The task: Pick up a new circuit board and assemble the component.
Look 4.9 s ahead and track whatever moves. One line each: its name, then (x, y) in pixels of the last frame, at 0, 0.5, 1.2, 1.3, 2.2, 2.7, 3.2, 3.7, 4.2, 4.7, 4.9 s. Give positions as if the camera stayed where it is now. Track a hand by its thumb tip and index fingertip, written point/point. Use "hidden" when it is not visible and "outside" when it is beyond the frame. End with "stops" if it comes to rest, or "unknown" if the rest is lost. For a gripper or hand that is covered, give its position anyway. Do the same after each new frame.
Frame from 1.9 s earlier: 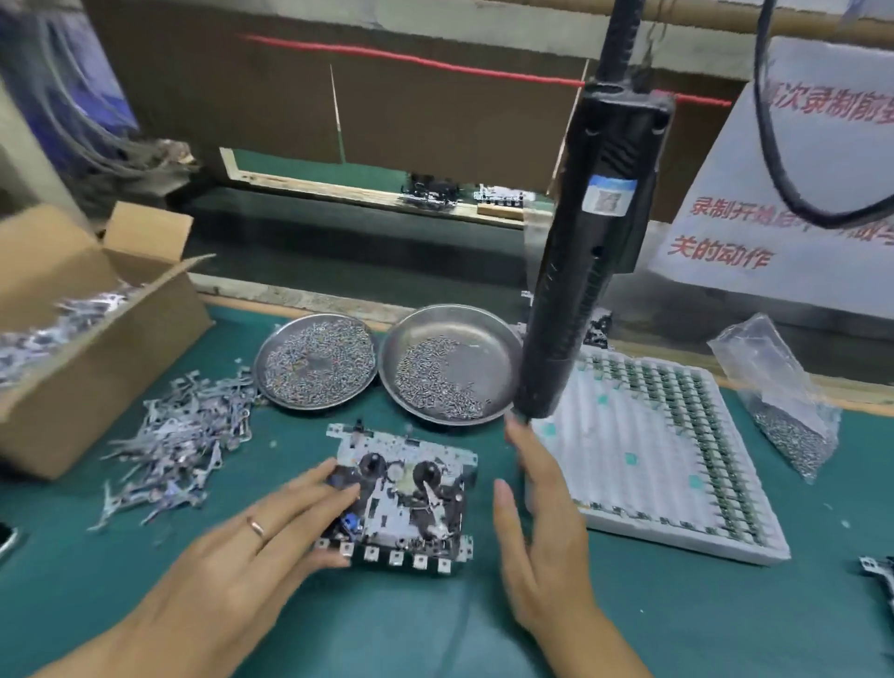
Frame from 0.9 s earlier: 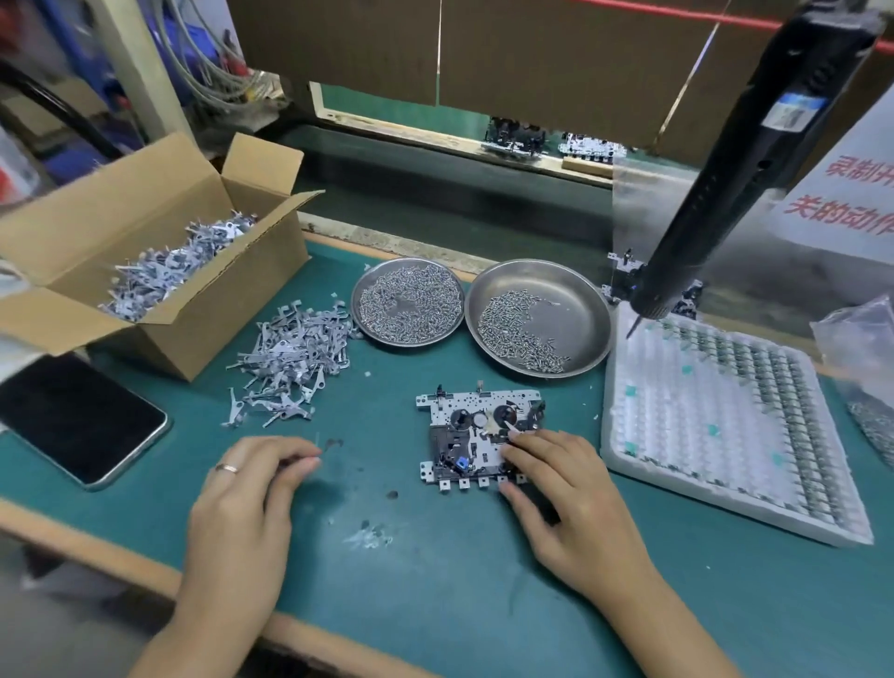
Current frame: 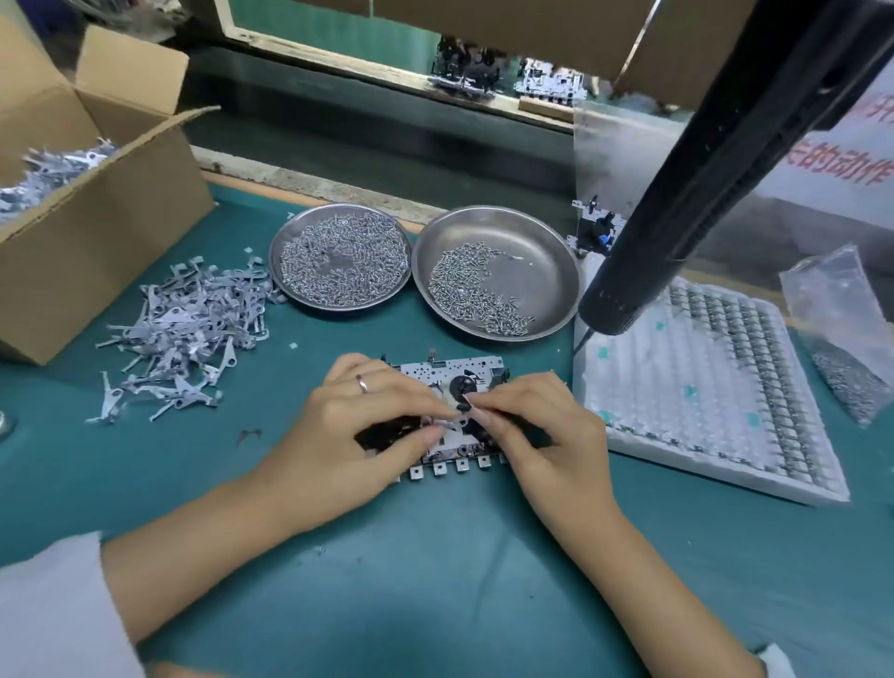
small gray metal lever: (447, 419) (447, 417) (448, 437) (448, 437) (446, 432) (446, 432) (446, 432) (446, 432) (446, 432) hidden hidden
tiny silver screw: hidden hidden hidden hidden hidden hidden (362, 258) (406, 295) (431, 300) (454, 317) (460, 324)
left hand: (450, 426)/(454, 413) (449, 432)/(456, 404) (450, 440)/(457, 399) (451, 437)/(456, 393) (437, 367)/(439, 327) (358, 276)/(364, 271) (356, 254)/(359, 253) (414, 296)/(397, 351) (431, 310)/(433, 290) (462, 334)/(450, 293) (463, 337)/(449, 300)
right hand: (476, 408)/(466, 397) (480, 423)/(462, 413) (464, 441)/(461, 433) (466, 440)/(462, 435) (508, 397)/(494, 398) (501, 397)/(490, 406) (504, 396)/(491, 404) (493, 314)/(507, 299) (510, 296)/(503, 280) (472, 338)/(465, 322) (476, 338)/(469, 322)

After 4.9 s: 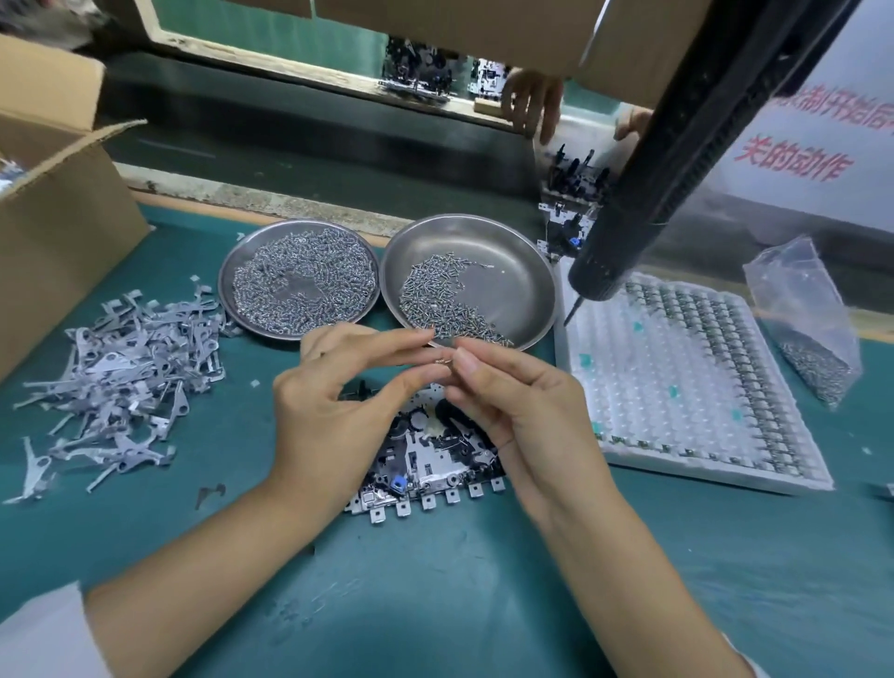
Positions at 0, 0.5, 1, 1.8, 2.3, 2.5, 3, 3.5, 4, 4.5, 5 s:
small green and silver component: hidden hidden hidden hidden (705, 334) (715, 341) (489, 378) (479, 387) (464, 400) (439, 456) (432, 473)
tiny silver screw: (441, 348) (445, 349) (432, 347) (419, 323) (424, 329) (426, 332) (460, 368) (472, 388) hidden hidden hidden
left hand: (446, 362)/(428, 323) (451, 367)/(430, 327) (425, 352)/(432, 324) (414, 338)/(420, 322) (420, 345)/(422, 320) (424, 346)/(425, 318) (465, 378)/(467, 340) (478, 392)/(477, 347) (477, 402)/(464, 350) (408, 385)/(421, 390) (434, 486)/(430, 455)
right hand: (460, 363)/(449, 344) (451, 364)/(449, 345) (444, 382)/(425, 330) (750, 357)/(697, 322) (742, 346)/(701, 328) (734, 351)/(703, 340) (481, 397)/(487, 354) (478, 399)/(476, 371) (470, 411)/(466, 378) (441, 468)/(431, 455) (439, 477)/(428, 469)

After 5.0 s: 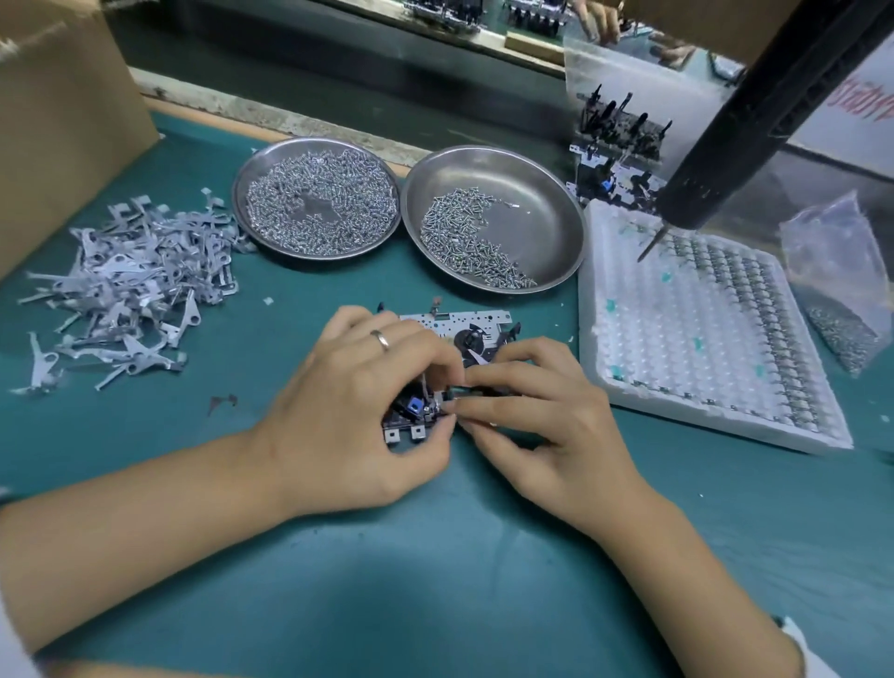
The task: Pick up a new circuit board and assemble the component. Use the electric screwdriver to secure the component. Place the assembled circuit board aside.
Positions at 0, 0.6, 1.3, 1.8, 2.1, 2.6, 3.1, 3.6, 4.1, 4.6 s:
cassette mechanism circuit board: (444, 375) (455, 372) (452, 369) (449, 371) (449, 372) (448, 371) (446, 371) (437, 372) (637, 515) outside
black electric screwdriver: (775, 84) (775, 84) (738, 104) (670, 181) (667, 188) (662, 189) (672, 182) outside stops
left hand: (453, 408)/(450, 380) (459, 415)/(464, 388) (461, 415)/(464, 392) (463, 412)/(455, 394) (461, 416)/(452, 393) (458, 416)/(449, 395) (455, 415)/(462, 391) (389, 263)/(405, 265) (359, 250)/(395, 253) (359, 243)/(390, 249)
right hand: (456, 405)/(445, 396) (556, 324)/(559, 287) (598, 111)/(645, 122) (559, 181)/(590, 163) (548, 196)/(566, 174) (550, 211)/(587, 174) (538, 193)/(584, 169) (392, 412)/(391, 355) (572, 570)/(570, 549) (877, 566)/(870, 537)

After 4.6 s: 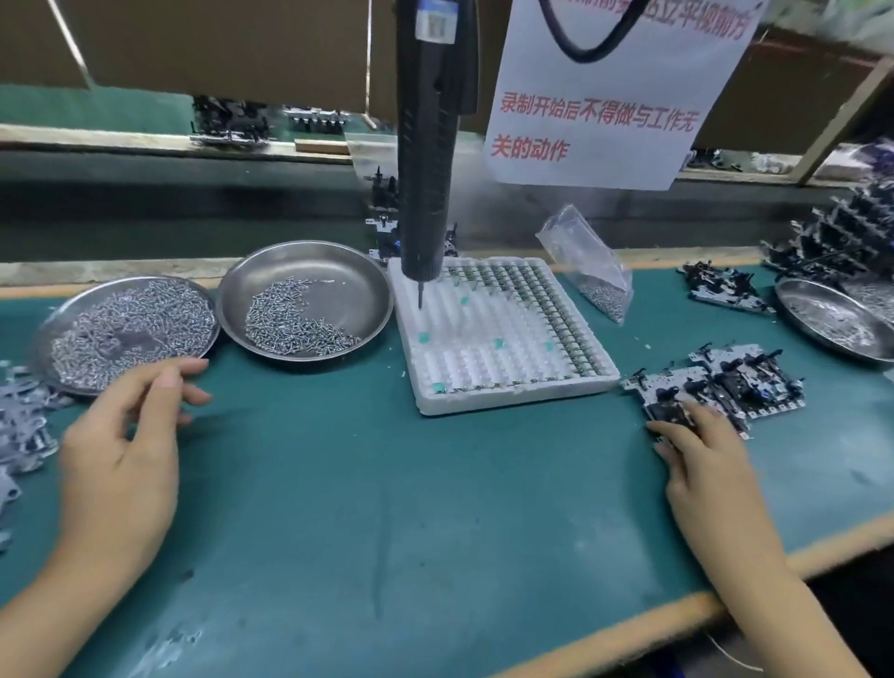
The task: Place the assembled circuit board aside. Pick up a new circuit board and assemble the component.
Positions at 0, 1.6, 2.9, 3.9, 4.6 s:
cassette mechanism circuit board: (687, 407) (648, 395) stops
cassette mechanism circuit board: (394, 239) (322, 178) (272, 426) (288, 432) (288, 432)
small gray metal lever: hidden hidden outside (300, 393) (296, 415)
left hand: (158, 365)/(199, 359) (297, 216)/(315, 194) outside (289, 401)/(303, 380) (297, 416)/(303, 401)
right hand: (668, 453)/(659, 435) (352, 370)/(354, 305) (296, 467)/(294, 437) (306, 413)/(299, 385) (309, 410)/(293, 350)

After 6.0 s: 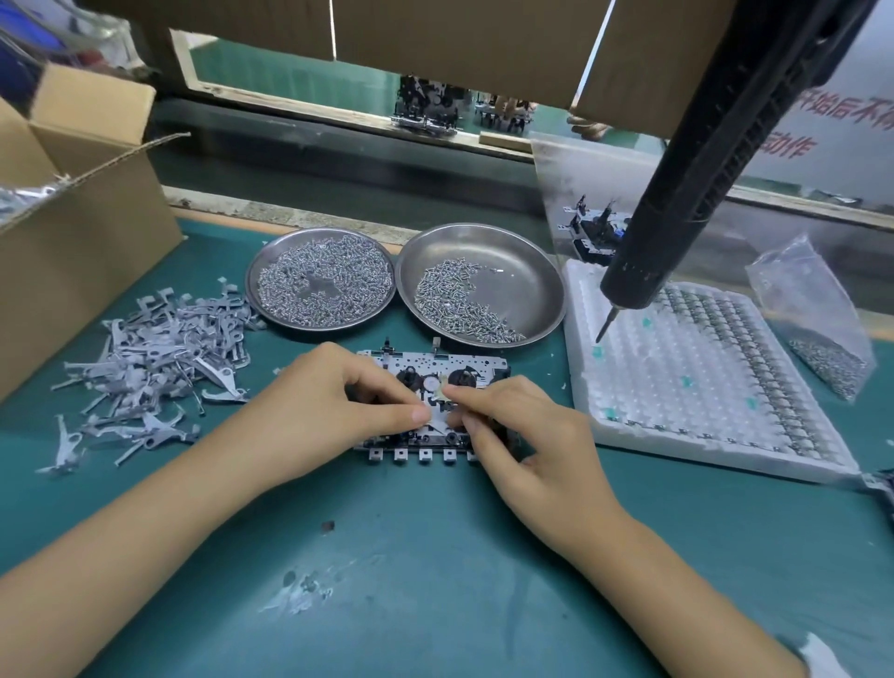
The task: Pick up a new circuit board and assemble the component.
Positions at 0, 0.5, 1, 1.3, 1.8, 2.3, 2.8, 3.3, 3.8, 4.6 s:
tiny silver screw: hidden hidden hidden hidden hidden hidden hidden (340, 286) (453, 314) (486, 383)
left hand: (447, 412)/(446, 410) (441, 420)/(432, 419) (416, 352)/(419, 338) (325, 295)/(326, 283) (337, 276)/(335, 279) (329, 269)/(315, 289) (332, 285)/(327, 293) (335, 289)/(340, 285) (450, 330)/(461, 312) (475, 364)/(483, 370)
right hand: (468, 414)/(441, 381) (463, 428)/(449, 410) (482, 399)/(465, 403) (489, 393)/(469, 394) (491, 391)/(471, 396) (490, 357)/(473, 351) (483, 313)/(484, 313) (499, 296)/(501, 305) (515, 362)/(509, 334) (485, 380)/(476, 387)

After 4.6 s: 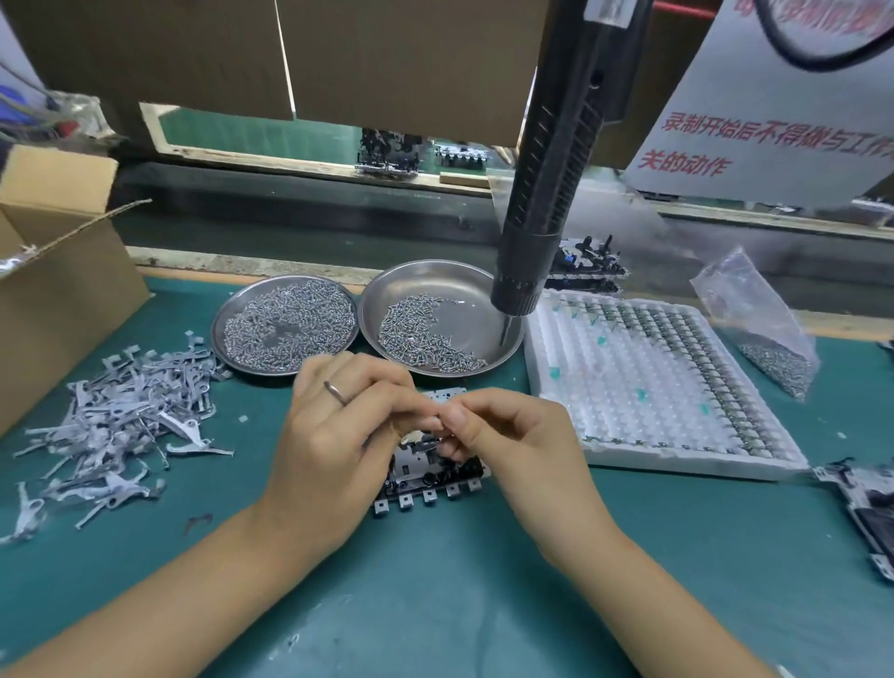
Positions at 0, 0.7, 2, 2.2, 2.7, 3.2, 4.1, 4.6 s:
tiny silver screw: (439, 412) (439, 411) (444, 405) (430, 380) (445, 389) (442, 384) (452, 400) (453, 401)
left hand: (426, 396)/(435, 400) (412, 391)/(419, 398) (445, 408)/(450, 399) (430, 393)/(439, 378) (440, 409)/(447, 388) (439, 405)/(445, 381) (448, 412)/(447, 369) (448, 417)/(450, 378)
right hand: (439, 409)/(428, 418) (447, 400)/(436, 436) (450, 398)/(432, 409) (459, 402)/(463, 376) (478, 393)/(466, 396) (481, 394)/(467, 381) (465, 401)/(448, 397) (463, 403)/(446, 399)

